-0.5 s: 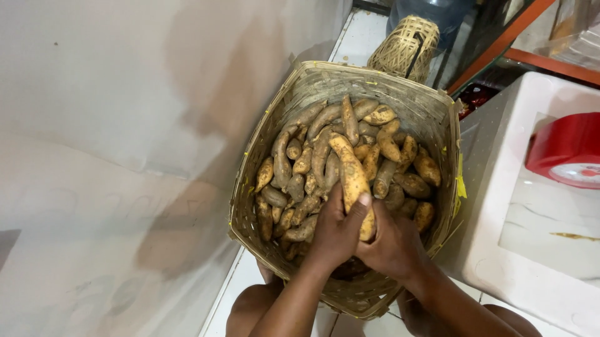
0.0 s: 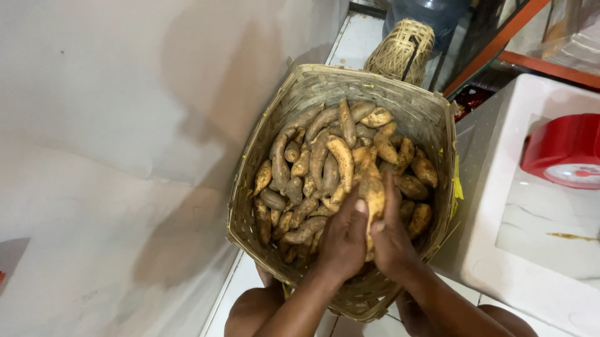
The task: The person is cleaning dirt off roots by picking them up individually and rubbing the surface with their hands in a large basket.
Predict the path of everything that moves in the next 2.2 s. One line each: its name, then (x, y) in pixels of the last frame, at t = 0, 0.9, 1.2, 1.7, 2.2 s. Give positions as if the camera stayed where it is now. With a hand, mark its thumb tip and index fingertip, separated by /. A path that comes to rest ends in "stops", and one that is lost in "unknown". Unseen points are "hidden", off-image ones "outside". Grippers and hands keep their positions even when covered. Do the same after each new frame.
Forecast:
yellow sweet potato with dirt specks: (372, 204) (368, 206) (393, 226) (387, 232) (386, 229)
left hand: (361, 203)/(367, 180) (354, 198)/(360, 178) (383, 214)/(392, 193) (376, 212)/(390, 198) (372, 210)/(388, 198)
right hand: (373, 215)/(388, 171) (373, 213)/(384, 170) (416, 178)/(391, 160) (413, 175)/(365, 184) (413, 176)/(359, 205)

